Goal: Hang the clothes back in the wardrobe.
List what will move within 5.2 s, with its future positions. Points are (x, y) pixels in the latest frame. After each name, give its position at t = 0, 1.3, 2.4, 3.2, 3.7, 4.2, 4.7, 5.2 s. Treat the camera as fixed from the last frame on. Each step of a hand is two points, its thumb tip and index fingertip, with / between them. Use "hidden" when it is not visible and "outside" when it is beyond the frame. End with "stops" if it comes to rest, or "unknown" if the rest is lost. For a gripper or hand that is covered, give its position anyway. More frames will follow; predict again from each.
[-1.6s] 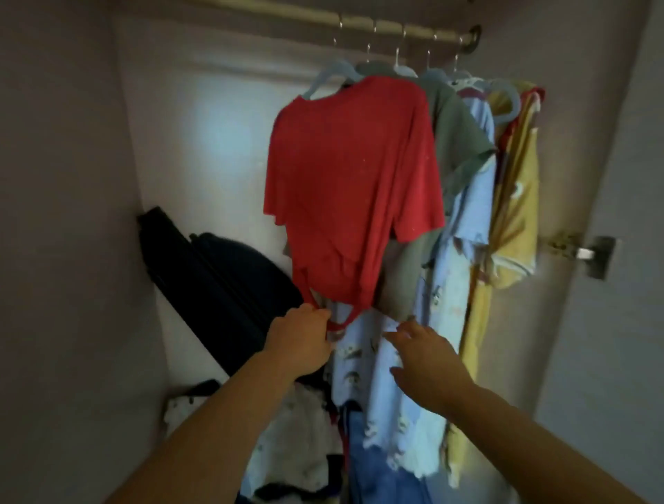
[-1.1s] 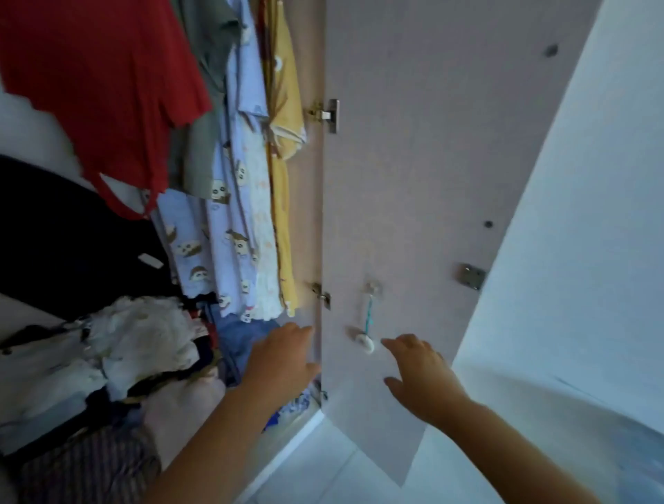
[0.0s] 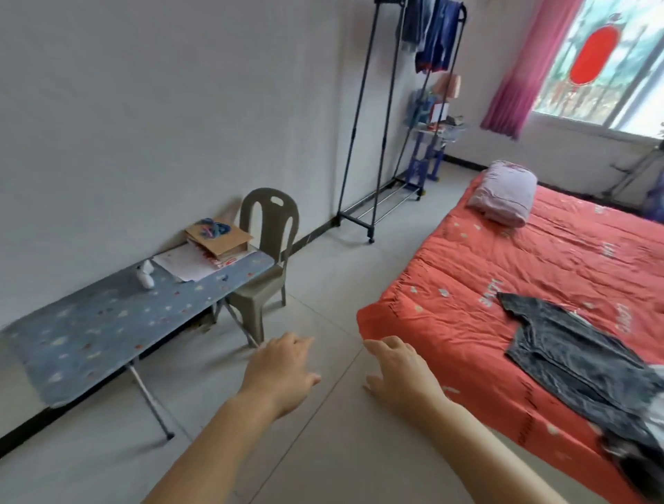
dark grey speckled top on a hanger: (581, 364) (581, 364) (559, 362) (598, 279) (572, 206) (386, 317) outside hidden
left hand: (327, 361)/(317, 324) (615, 299)/(608, 286) (572, 309)/(565, 302) (574, 238)/(568, 228) (558, 162)/(530, 166) (322, 310)/(289, 287) unknown
right hand: (365, 369)/(361, 329) (643, 318)/(645, 307) (586, 320)/(578, 315) (600, 239)/(593, 236) (580, 151)/(571, 147) (421, 137)/(412, 142) unknown

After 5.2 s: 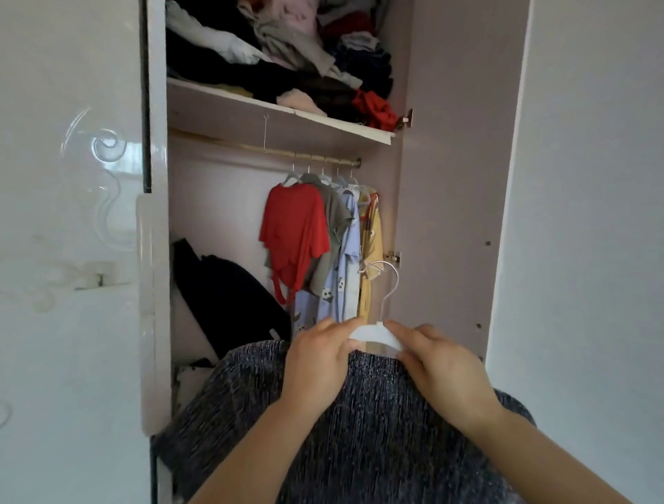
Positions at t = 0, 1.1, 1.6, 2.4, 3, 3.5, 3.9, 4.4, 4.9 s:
dark grey speckled top on a hanger: (363, 447) (299, 258) (289, 215) (281, 225) (292, 227) (292, 227) (292, 227) hidden hidden
left hand: (355, 340)/(364, 313) (290, 213)/(291, 205) (274, 181)/(272, 168) (274, 204)/(273, 193) (288, 274)/(286, 263) (293, 362)/(287, 350) (276, 481)/(267, 458) outside unknown
right hand: (397, 357)/(382, 324) (308, 219)/(302, 204) (295, 177)/(292, 172) (279, 192)/(278, 182) (313, 279)/(306, 275) (324, 358)/(318, 353) (311, 470)/(301, 446) outside unknown

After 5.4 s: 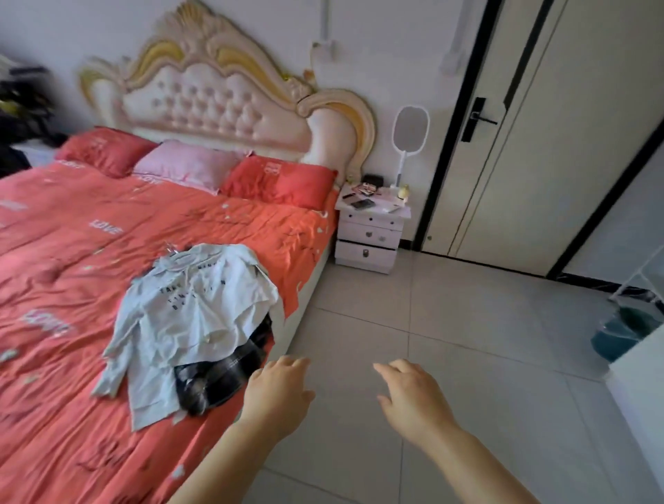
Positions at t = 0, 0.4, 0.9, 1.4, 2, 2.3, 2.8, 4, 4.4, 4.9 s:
white shirt with black lettering on a hanger: (197, 307) (197, 307) (197, 307) (197, 307) (197, 307) (221, 304) (205, 281) outside outside hidden
left hand: (316, 380)/(311, 345) (246, 310)/(238, 292) (209, 266)/(192, 257) (174, 236)/(163, 233) (167, 243)/(162, 244) (172, 254)/(167, 255) (162, 246)/(154, 245) outside unknown
right hand: (374, 387)/(369, 352) (293, 297)/(285, 280) (242, 251)/(229, 244) (206, 229)/(198, 226) (187, 243)/(183, 245) (184, 254)/(182, 253) (173, 238)/(164, 238) outside unknown

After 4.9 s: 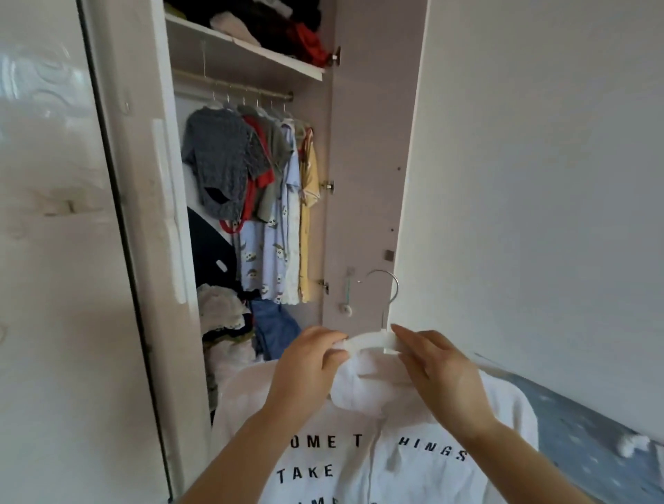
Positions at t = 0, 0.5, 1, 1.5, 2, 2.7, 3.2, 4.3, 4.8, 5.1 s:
white shirt with black lettering on a hanger: (368, 462) (314, 327) (281, 251) (236, 202) (214, 161) (209, 161) (219, 166) hidden hidden hidden
left hand: (343, 345)/(344, 326) (299, 249)/(299, 235) (271, 198)/(271, 186) (220, 152)/(222, 141) (191, 122)/(193, 108) (192, 138)/(190, 125) (201, 192)/(194, 186) (241, 413)/(213, 424) unknown
right hand: (402, 359)/(394, 328) (328, 253)/(320, 236) (294, 205)/(288, 188) (247, 161)/(243, 149) (219, 110)/(216, 105) (209, 119)/(206, 109) (222, 191)/(217, 186) (253, 373)/(230, 375) outside unknown

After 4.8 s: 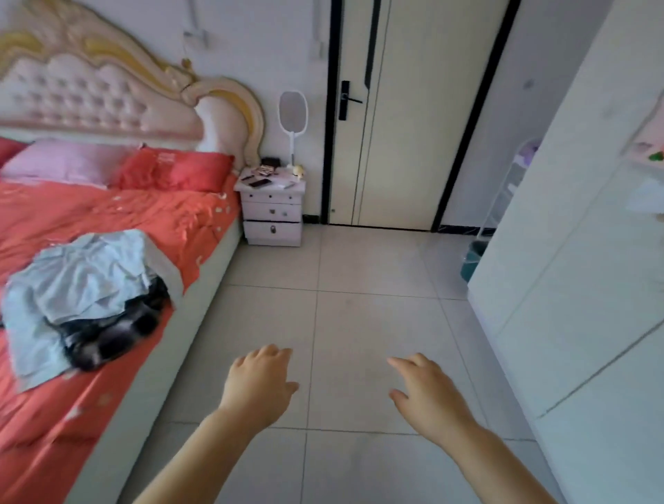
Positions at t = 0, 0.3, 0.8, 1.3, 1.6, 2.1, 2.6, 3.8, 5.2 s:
plain white shirt on a hanger: (88, 283) (88, 283) (88, 283) (88, 283) (88, 283) (88, 283) (117, 286) (35, 228) outside
left hand: (304, 371)/(296, 337) (213, 334)/(202, 309) (152, 275)/(137, 265) (81, 240)/(69, 236) (53, 225)/(39, 223) (44, 212)/(33, 215) (54, 238)/(47, 242) outside unknown
right hand: (387, 379)/(383, 345) (284, 320)/(280, 296) (198, 250)/(188, 238) (126, 226)/(118, 219) (100, 214)/(93, 209) (77, 214)/(71, 215) (65, 239)/(63, 241) outside unknown

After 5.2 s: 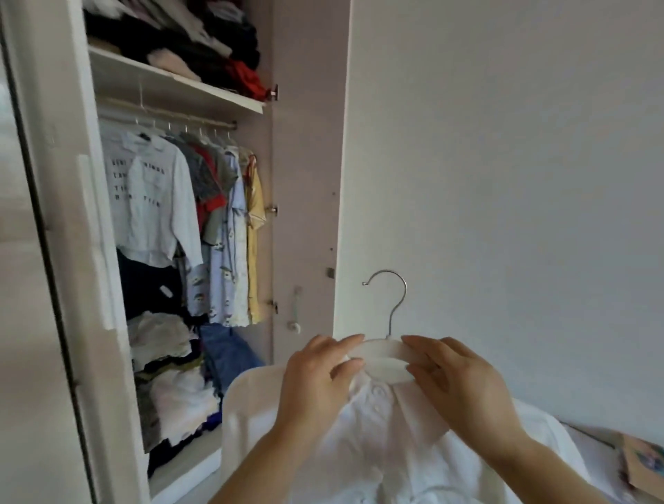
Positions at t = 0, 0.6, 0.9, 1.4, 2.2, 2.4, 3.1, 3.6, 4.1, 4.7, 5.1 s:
plain white shirt on a hanger: (384, 457) (280, 337) (235, 306) (176, 263) (134, 182) (135, 179) (149, 197) (149, 197) (149, 197) hidden hidden
left hand: (361, 357)/(363, 333) (252, 255)/(254, 242) (220, 230)/(221, 221) (166, 197)/(166, 189) (114, 140)/(107, 128) (117, 144)/(112, 130) (112, 194)/(105, 182) (128, 269)/(118, 265) (177, 369)/(154, 373) outside outside
right hand: (410, 376)/(403, 342) (279, 256)/(272, 243) (244, 234)/(239, 221) (189, 199)/(184, 189) (136, 117)/(131, 113) (135, 120)/(129, 115) (127, 189)/(116, 179) (149, 260)/(139, 255) (182, 346)/(165, 348) outside outside

